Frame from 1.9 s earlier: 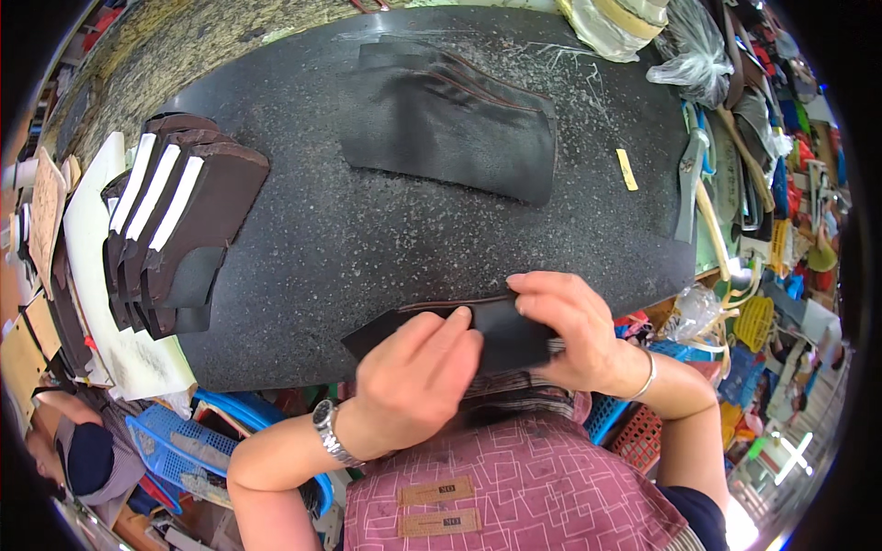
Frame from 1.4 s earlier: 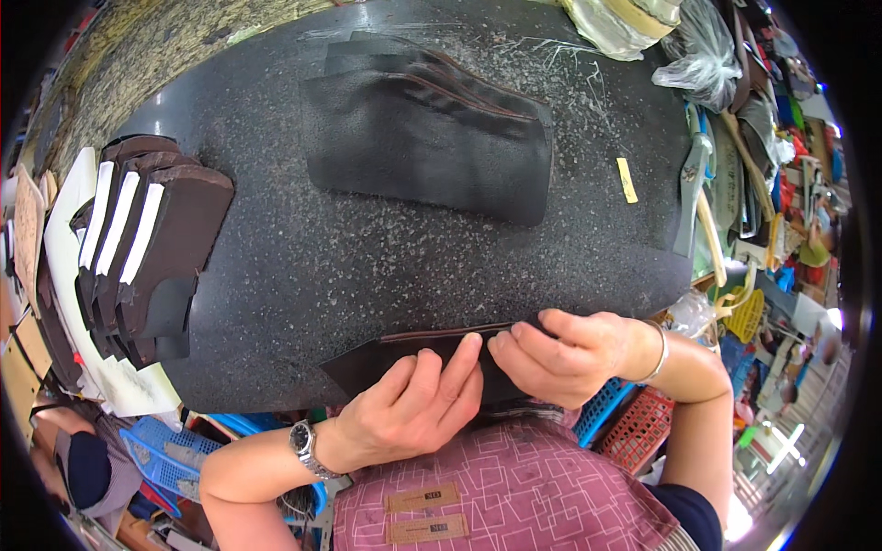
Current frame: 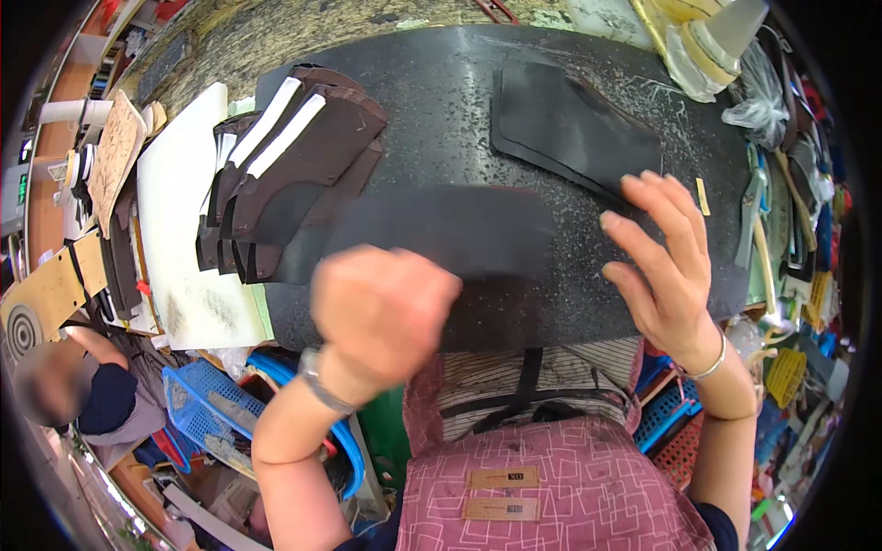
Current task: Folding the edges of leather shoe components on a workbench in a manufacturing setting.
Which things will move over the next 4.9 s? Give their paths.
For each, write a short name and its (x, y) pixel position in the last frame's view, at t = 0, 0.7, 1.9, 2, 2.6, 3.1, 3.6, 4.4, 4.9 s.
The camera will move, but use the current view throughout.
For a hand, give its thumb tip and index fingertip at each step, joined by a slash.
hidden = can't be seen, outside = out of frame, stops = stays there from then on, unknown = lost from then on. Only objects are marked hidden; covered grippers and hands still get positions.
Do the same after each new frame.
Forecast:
black and brown leather shoe piece: (441, 241) (538, 358) (543, 345) (546, 344) (549, 338) (555, 333) (560, 340) (550, 341) (531, 334)
left hand: (438, 289)/(442, 279) (493, 385)/(489, 380) (527, 389)/(540, 334) (515, 384)/(531, 335) (513, 359)/(556, 336) (522, 369)/(556, 336) (537, 352)/(554, 338) (528, 374)/(556, 343) (490, 378)/(508, 330)
right hand: (607, 271)/(609, 220) (579, 369)/(568, 350) (572, 351)/(561, 320) (584, 361)/(574, 332) (619, 355)/(600, 327) (597, 363)/(593, 351) (611, 324)/(603, 291) (615, 357)/(600, 327) (585, 362)/(567, 338)

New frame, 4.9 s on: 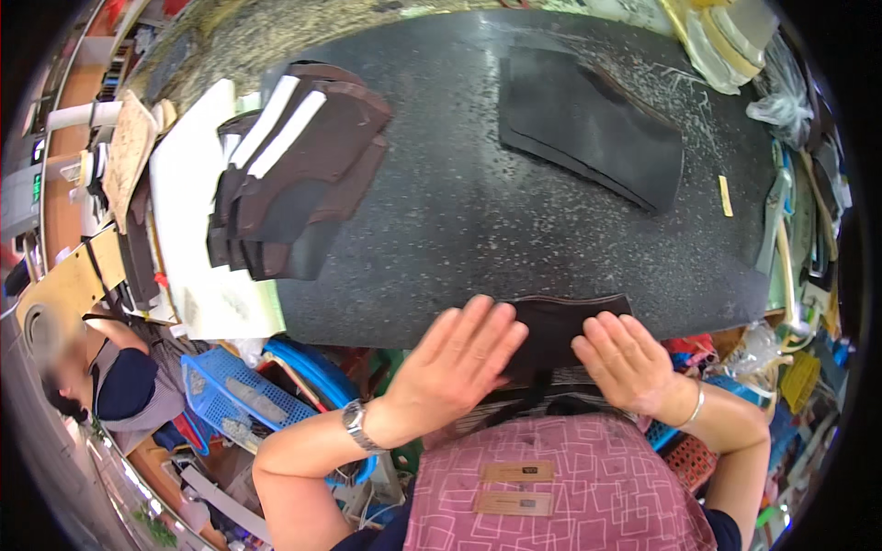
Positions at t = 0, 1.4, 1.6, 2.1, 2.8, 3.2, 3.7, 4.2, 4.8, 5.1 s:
black and brown leather shoe piece: (540, 331) (593, 121) (593, 121) (593, 121) (593, 121) (593, 121) (593, 121) (593, 121) hidden hidden
black and brown leather shoe piece: (303, 165) (513, 334) (517, 327) (538, 382) (530, 348) (552, 354) (562, 353) (554, 331) (599, 124) (599, 124)
black and brown leather shoe piece: (273, 134) (273, 134) (273, 134) (273, 134) (273, 134) (273, 134) (273, 134) (273, 134) (521, 293) (535, 307)
left hand: (496, 375)/(516, 328) (473, 378)/(476, 372) (471, 377)/(473, 372) (482, 371)/(508, 347) (473, 341)/(489, 314) (504, 389)/(543, 342) (514, 366)/(547, 345) (501, 369)/(525, 334) (476, 312)/(484, 302) (512, 343)/(520, 304)
right hand: (594, 362)/(577, 337) (563, 342)/(540, 310) (556, 342)/(533, 307) (595, 367)/(573, 348) (563, 346)/(551, 313) (581, 369)/(580, 340) (609, 376)/(601, 349) (608, 357)/(587, 331) (625, 278)/(633, 220) (580, 334)/(577, 288)

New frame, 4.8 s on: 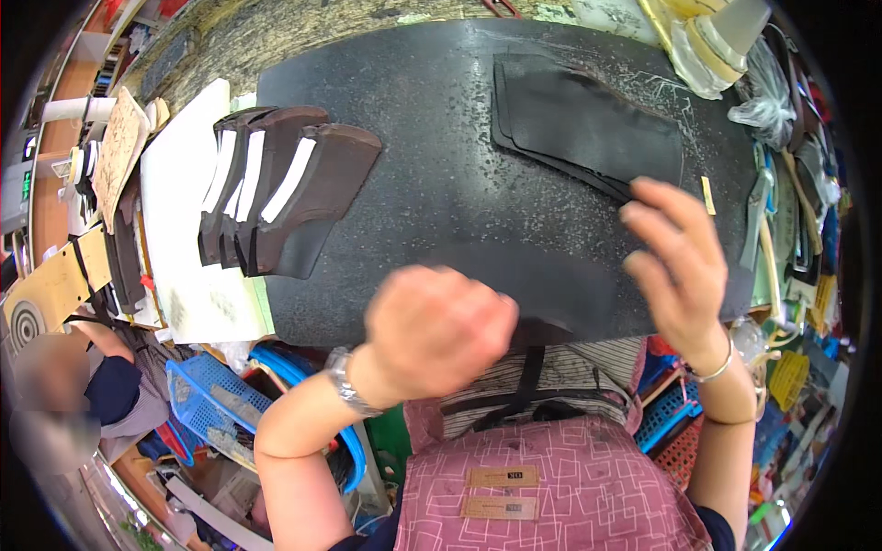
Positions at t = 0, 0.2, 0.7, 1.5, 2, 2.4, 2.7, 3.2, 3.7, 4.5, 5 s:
black and brown leather shoe piece: (517, 289) (528, 307) (556, 391) (532, 336) (562, 342) (558, 335) (562, 336) (538, 331) (584, 121) (590, 130) (590, 130)
black and brown leather shoe piece: (314, 193) (314, 193) (314, 193) (314, 193) (314, 193) (314, 193) (314, 193) (314, 193) (347, 210) (543, 340) (552, 348)
left hand: (472, 309)/(481, 299) (507, 342)/(515, 301) (507, 377)/(516, 367) (482, 331)/(486, 301) (523, 360)/(548, 332) (529, 357)/(556, 336) (513, 358)/(555, 335) (467, 358)/(503, 322) (318, 218)/(299, 198) (499, 360)/(508, 353) (510, 334)/(519, 328)
right hand: (617, 275)/(624, 218) (573, 332)/(570, 286) (593, 372)/(581, 350) (574, 349)/(554, 304) (592, 366)/(589, 339) (594, 369)/(589, 339) (617, 368)/(593, 341) (590, 361)/(569, 338) (617, 219)/(617, 167) (572, 357)/(564, 332) (578, 345)/(570, 319)

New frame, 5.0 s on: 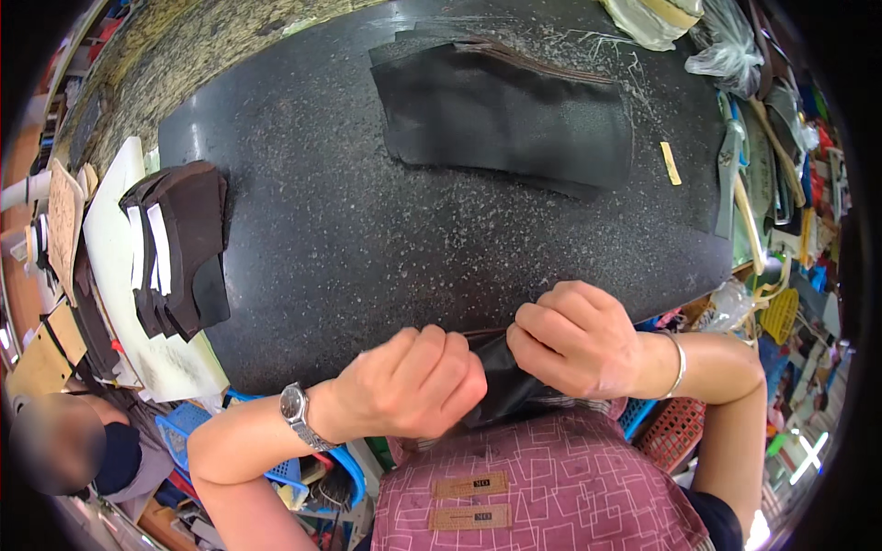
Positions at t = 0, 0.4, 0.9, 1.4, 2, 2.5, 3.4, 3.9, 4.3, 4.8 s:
black and brown leather shoe piece: (496, 375) (493, 367) (489, 355) (504, 353) (523, 352) (508, 352) (530, 316) (517, 140) stops
black and brown leather shoe piece: (193, 245) (193, 245) (193, 245) (193, 245) (193, 245) (193, 245) (193, 245) (206, 236) (485, 302) (462, 318)
left hand: (452, 360)/(459, 354) (452, 381)/(443, 357) (472, 413)/(479, 376) (482, 376)/(509, 346) (492, 370)/(515, 345) (499, 376)/(528, 345) (324, 324)/(293, 287) (197, 255)/(181, 248) (469, 360)/(467, 330) (416, 362)/(421, 359)
right hand: (533, 357)/(517, 334) (517, 355)/(485, 326) (528, 361)/(499, 323) (551, 375)/(542, 349) (580, 345)/(562, 321) (604, 327)/(584, 304) (581, 329)/(563, 311) outside outside/(496, 539) (509, 351)/(495, 327)

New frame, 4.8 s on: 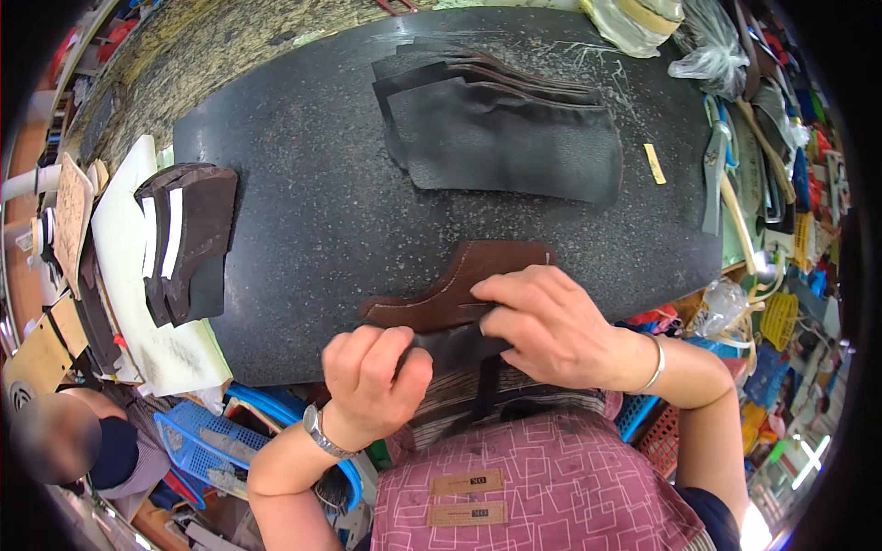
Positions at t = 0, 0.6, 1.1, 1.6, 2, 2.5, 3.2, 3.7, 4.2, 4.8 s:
black and brown leather shoe piece: (455, 310) (483, 364) (481, 357) (492, 355) (506, 353) (502, 332) (473, 95) (479, 108) stops
black and brown leather shoe piece: (197, 237) (197, 237) (197, 237) (197, 237) (197, 237) (197, 237) (226, 234) (452, 314) (488, 420) (475, 357)
left hand: (411, 354)/(416, 350) (432, 371)/(436, 357) (440, 341)/(452, 321) (465, 386)/(484, 344) (466, 372)/(496, 342) (477, 371)/(513, 325) (198, 260)/(174, 248) (443, 348)/(422, 290) (436, 405)/(447, 385) (423, 342)/(439, 318)
right hand: (501, 343)/(486, 318) (530, 360)/(513, 341) (517, 351)/(487, 325) (533, 353)/(513, 311) (566, 350)/(543, 327) (575, 364)/(543, 340) (560, 183)/(540, 122) (516, 342)/(492, 315) (547, 384)/(516, 371) (517, 350)/(486, 316)

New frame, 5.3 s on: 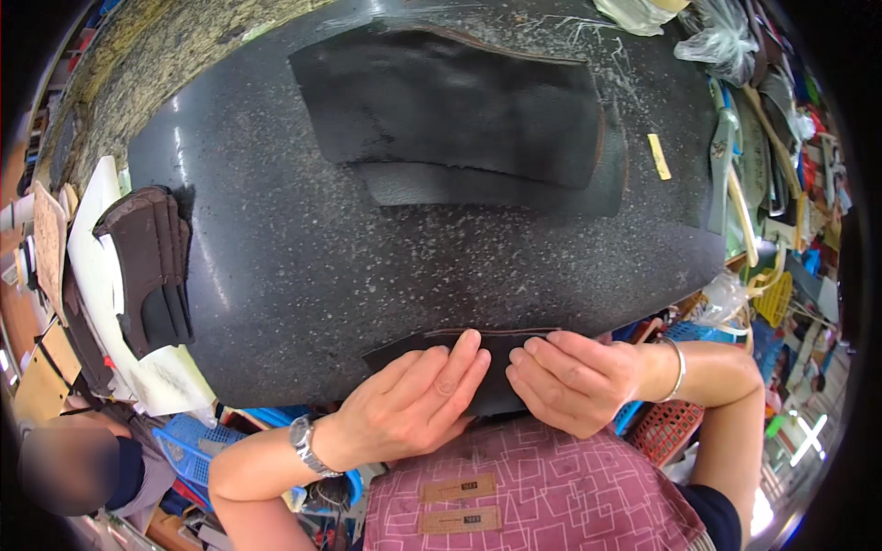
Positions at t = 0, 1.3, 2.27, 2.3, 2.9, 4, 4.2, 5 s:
black and brown leather shoe piece: (489, 369) (457, 46) (472, 98) (472, 98) (472, 98) (472, 98) (472, 98) hidden
black and brown leather shoe piece: (139, 269) (139, 269) (470, 418) (476, 443) (475, 386) (492, 364) (497, 359) (413, 95)
black and brown leather shoe piece: hidden hidden (153, 268) (153, 268) (153, 268) (153, 268) (153, 268) (171, 269)
left hand: (457, 406)/(484, 357) (135, 290)/(111, 285) (416, 426)/(415, 427) (418, 438)/(416, 439) (428, 375)/(440, 358) (465, 387)/(490, 356) (454, 391)/(488, 356) (164, 293)/(145, 298)
right hand: (535, 382)/(525, 360) (556, 192)/(525, 134) (521, 393)/(500, 386) (527, 403)/(505, 401) (519, 366)/(479, 344) (549, 382)/(535, 360) (568, 378)/(557, 353) (539, 230)/(528, 153)

